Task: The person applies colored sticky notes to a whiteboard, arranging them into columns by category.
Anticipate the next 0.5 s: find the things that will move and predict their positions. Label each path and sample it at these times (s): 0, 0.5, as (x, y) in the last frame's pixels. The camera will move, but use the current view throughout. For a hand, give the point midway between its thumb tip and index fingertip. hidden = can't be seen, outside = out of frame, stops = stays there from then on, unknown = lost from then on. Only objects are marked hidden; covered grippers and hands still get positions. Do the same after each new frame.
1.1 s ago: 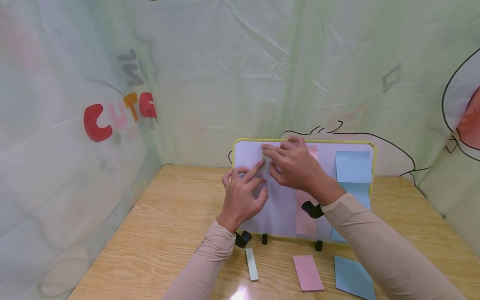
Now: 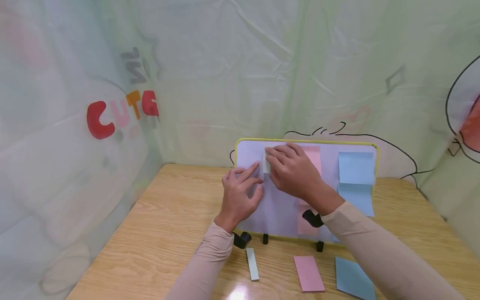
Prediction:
left hand: (273, 183) (265, 198)
right hand: (280, 161) (274, 184)

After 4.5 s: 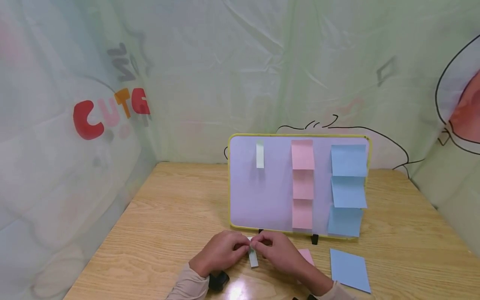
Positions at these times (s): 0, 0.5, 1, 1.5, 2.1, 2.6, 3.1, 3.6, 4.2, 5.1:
narrow pale green sticky note: (251, 245) (252, 243) (252, 240) (254, 237) (255, 235) (258, 232) (260, 229) (262, 215) (262, 191) (259, 178)
left hand: (262, 247) (262, 247) (261, 243) (261, 245) (261, 244) (260, 246) (260, 245) (260, 241) (259, 223) (263, 183)
right hand: (261, 243) (263, 242) (265, 239) (268, 234) (271, 233) (275, 228) (277, 225) (278, 213) (278, 196) (273, 185)

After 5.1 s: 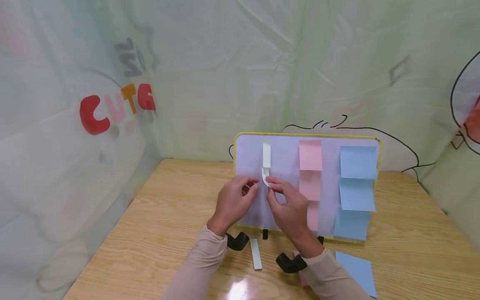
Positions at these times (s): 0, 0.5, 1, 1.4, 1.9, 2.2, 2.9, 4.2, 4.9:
left hand: (269, 183) (272, 175) (273, 178) (272, 183) (273, 185) (273, 190) (273, 195) stops

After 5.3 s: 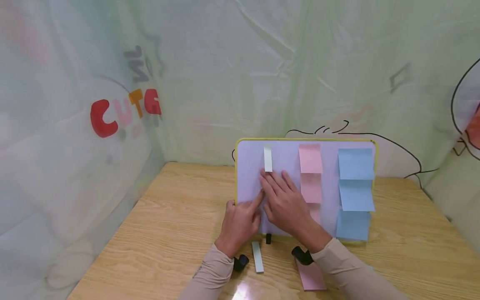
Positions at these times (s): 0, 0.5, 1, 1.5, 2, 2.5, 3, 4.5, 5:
left hand: (272, 200) (271, 203) (268, 223) (262, 227) (261, 229) (263, 237) (266, 244) (269, 247) (271, 247)
right hand: (275, 187) (280, 195) (281, 211) (271, 236) (264, 261) (268, 262) (271, 252) (273, 241) (276, 238)

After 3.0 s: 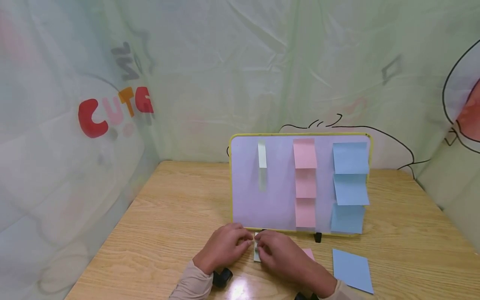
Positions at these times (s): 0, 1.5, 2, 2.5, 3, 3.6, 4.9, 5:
narrow pale green sticky note: hidden (257, 241) (259, 239) (260, 237) (261, 236) (264, 234) (269, 225) (269, 221)
right hand: (268, 248) (270, 237) (272, 234) (277, 232) (281, 232) (284, 230) (288, 222) (289, 218)

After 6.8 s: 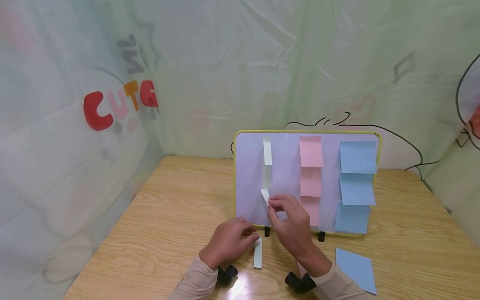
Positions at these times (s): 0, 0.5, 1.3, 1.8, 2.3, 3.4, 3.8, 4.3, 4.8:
narrow pale green sticky note: (265, 196) (265, 197) (264, 200) (264, 202) (264, 202) (263, 204) (264, 204) (261, 207) (263, 208)
left hand: (268, 234) (266, 211) (270, 202) (271, 203) (273, 205) (271, 203) (270, 205) stops

